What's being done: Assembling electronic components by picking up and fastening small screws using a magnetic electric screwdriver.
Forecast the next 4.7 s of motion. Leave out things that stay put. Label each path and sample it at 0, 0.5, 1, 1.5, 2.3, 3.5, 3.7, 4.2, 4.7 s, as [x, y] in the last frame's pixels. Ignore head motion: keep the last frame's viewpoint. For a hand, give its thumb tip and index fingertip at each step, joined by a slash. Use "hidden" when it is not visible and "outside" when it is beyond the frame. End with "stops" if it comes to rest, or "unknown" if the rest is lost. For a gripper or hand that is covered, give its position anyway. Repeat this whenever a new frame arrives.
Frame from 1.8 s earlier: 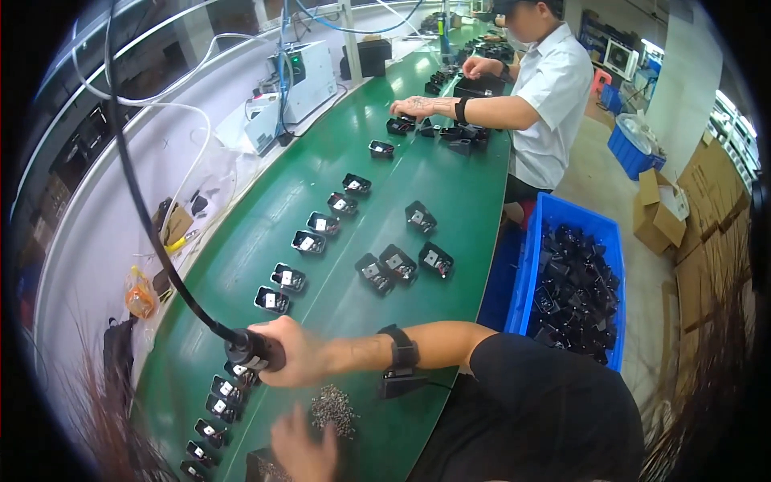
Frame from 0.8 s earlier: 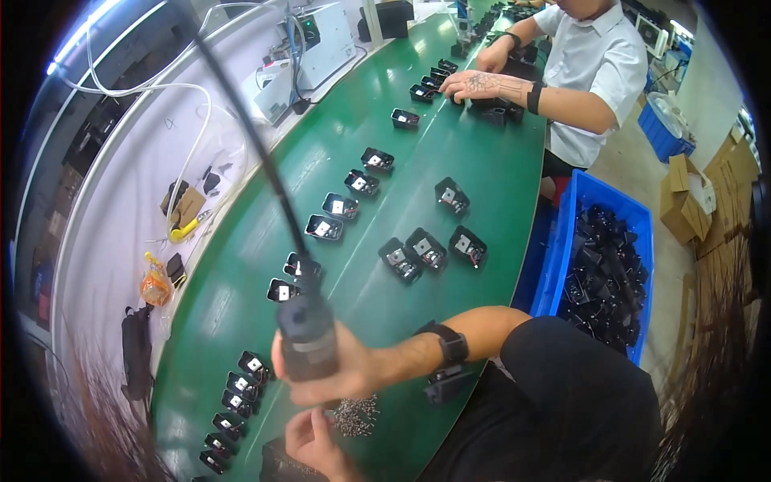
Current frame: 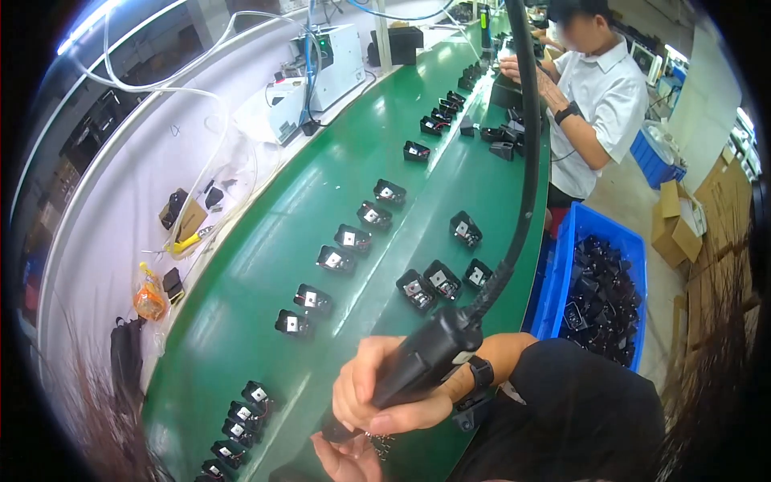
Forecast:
black electric screwdriver: [412, 368] [275, 384] [234, 392] [237, 383] [311, 379] [406, 309] [418, 301] hidden hidden
black plastic component housing: [257, 395] [257, 395] [260, 405] [261, 411] [251, 415] stops
left hand: [362, 433]/[333, 417] [285, 438]/[251, 420] [277, 414]/[248, 391] [274, 410]/[252, 393] [284, 432]/[251, 415] [398, 388]/[372, 369] [406, 377]/[388, 366] [408, 366]/[400, 368] [397, 372]/[390, 379]
right hand: [376, 431]/[364, 397] [278, 404]/[263, 366] [229, 413]/[212, 394] [236, 416]/[218, 405] [289, 424]/[260, 389] [390, 363]/[367, 325] [402, 335]/[387, 296] [412, 303]/[390, 283] [404, 292]/[384, 273]

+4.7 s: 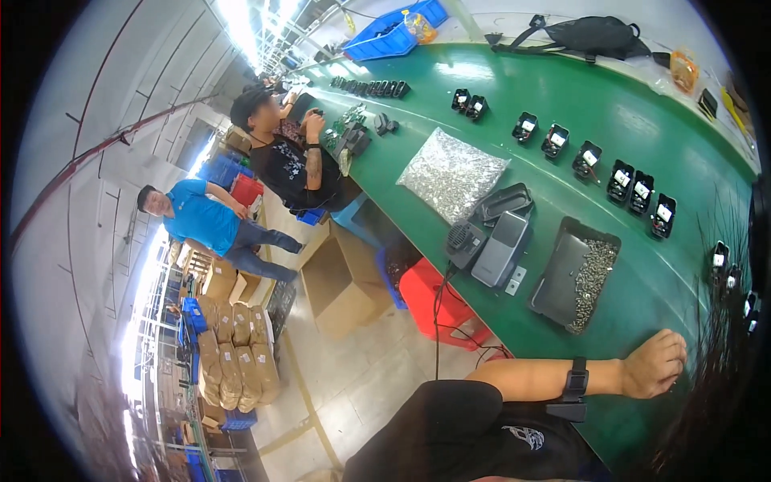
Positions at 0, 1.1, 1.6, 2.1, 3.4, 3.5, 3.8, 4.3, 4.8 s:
black electric screwdriver: hidden [698, 409] [678, 437] hidden hidden hidden hidden [746, 286] [720, 382]
left hand: [671, 381]/[669, 374] [655, 361]/[658, 353] [645, 380]/[642, 379] [674, 386]/[671, 393] [696, 285]/[712, 239] [696, 284]/[712, 240] [696, 285]/[710, 247] [697, 293]/[702, 265] [698, 314]/[713, 267]

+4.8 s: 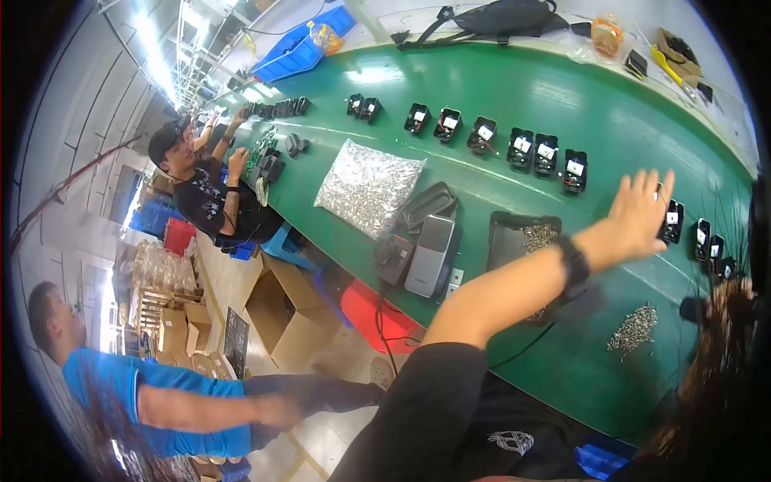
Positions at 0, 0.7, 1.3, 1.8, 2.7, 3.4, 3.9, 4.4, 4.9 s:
black electric screwdriver: [699, 310] [698, 355] [698, 357] [699, 355] [720, 384] hidden [734, 233] [730, 226] [727, 217]
left hand: [648, 252]/[653, 202] [635, 344]/[635, 339] [644, 339]/[644, 333] [648, 332]/[648, 324] [637, 310]/[648, 310] [659, 339]/[670, 322] [653, 244]/[667, 203] [652, 243]/[663, 198] [650, 240]/[660, 200]
right hand: [714, 303]/[725, 276] [710, 357]/[722, 341] stops

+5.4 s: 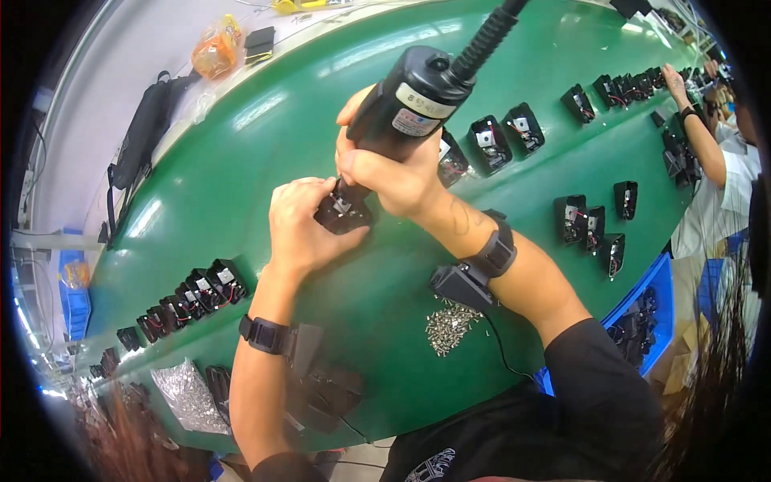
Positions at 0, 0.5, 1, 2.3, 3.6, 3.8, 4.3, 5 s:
black electric screwdriver: [395, 118] [377, 160] hidden [624, 274] [626, 306] [542, 150] [479, 137] [444, 90]
black plastic component housing: [343, 211] [324, 218] [345, 210] [321, 216] stops
left hand: [353, 227]/[333, 189] [355, 215]/[339, 198] [373, 210]/[336, 163] [469, 286]/[462, 296] [481, 318]/[485, 291] [463, 282]/[456, 257] [398, 202]/[378, 154] [394, 204]/[375, 163]
right hand: [339, 155]/[337, 115] [327, 200]/[322, 182] [440, 141]/[441, 113] [594, 293]/[611, 249] [678, 348]/[711, 287] [510, 151]/[532, 86] [433, 137]/[453, 82] [398, 126]/[392, 88]

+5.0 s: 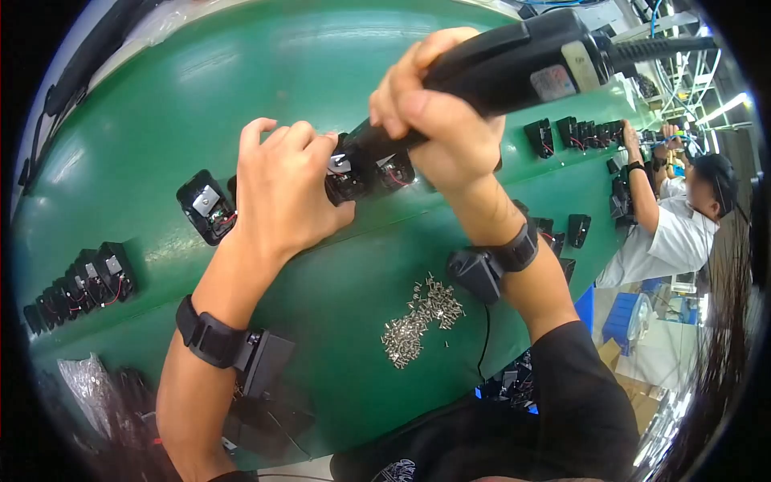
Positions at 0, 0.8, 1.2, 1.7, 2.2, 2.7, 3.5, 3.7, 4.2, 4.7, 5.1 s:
black electric screwdriver: [482, 82] [595, 235] [579, 260] [623, 341] [633, 339] [635, 333] [564, 172] [543, 153] [490, 162] [611, 245] [633, 322]
black plastic component housing: [342, 172] [437, 223] stops
black plastic component housing: [393, 166] [393, 166] [393, 166] [393, 166] [393, 166] [393, 166] [385, 167] [393, 165] [381, 175] [481, 216] [481, 216]
left hand: [341, 198]/[331, 144] [365, 219]/[395, 171] [398, 274]/[405, 266] [401, 271]/[407, 263] [409, 234]/[408, 214] [428, 241]/[428, 211] [367, 189]/[364, 131] [371, 186]/[369, 130] [366, 183]/[360, 140] [392, 213]/[400, 172] [424, 251]/[419, 247]
right hand: [406, 104]/[416, 56] [573, 233]/[572, 174] [537, 292]/[546, 246] [593, 369]/[608, 319] [620, 368]/[649, 313] [628, 360]/[661, 304] [504, 162]/[533, 118] [486, 143]/[507, 97] [400, 162]/[429, 142] [568, 247]/[589, 205] [613, 328]/[639, 292]

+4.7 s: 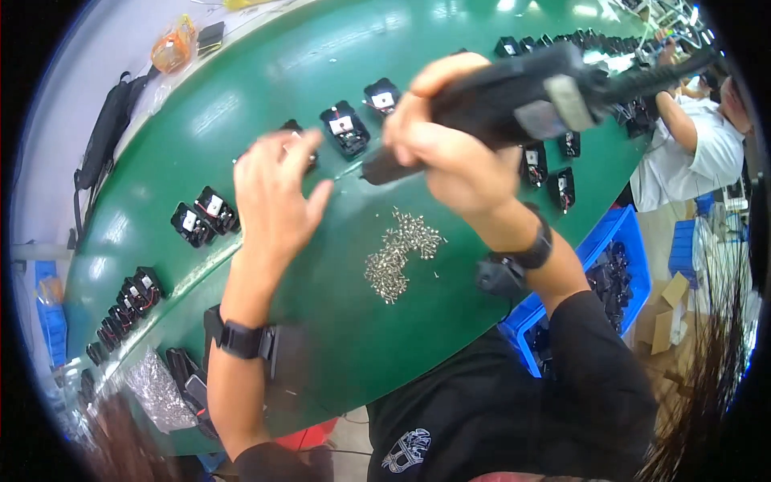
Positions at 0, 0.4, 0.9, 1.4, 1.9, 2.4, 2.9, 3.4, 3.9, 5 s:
black electric screwdriver: [482, 111] [577, 199] [552, 184] [503, 119] [406, 70] [373, 90] [490, 111] [559, 172] [550, 165] [509, 131]
black plastic component housing: [345, 129] [345, 129] [345, 129] [345, 129] [326, 137] [322, 145] [333, 137] [315, 140] stops
left hand: [330, 181]/[319, 146] [373, 205]/[372, 203] [337, 175]/[355, 176] [335, 161]/[342, 178] [345, 163]/[320, 117] [340, 164]/[326, 128] [333, 154]/[316, 126] [382, 216]/[393, 208] [389, 216]/[396, 205] [326, 152]/[339, 154]
right hand: [405, 136]/[413, 84] [538, 214]/[562, 153] [542, 228]/[568, 143] [462, 130]/[482, 61] [352, 87]/[361, 51] [312, 128]/[316, 101] [407, 131]/[418, 78] [501, 177]/[526, 133] [501, 189]/[524, 136] [499, 138]/[509, 66]

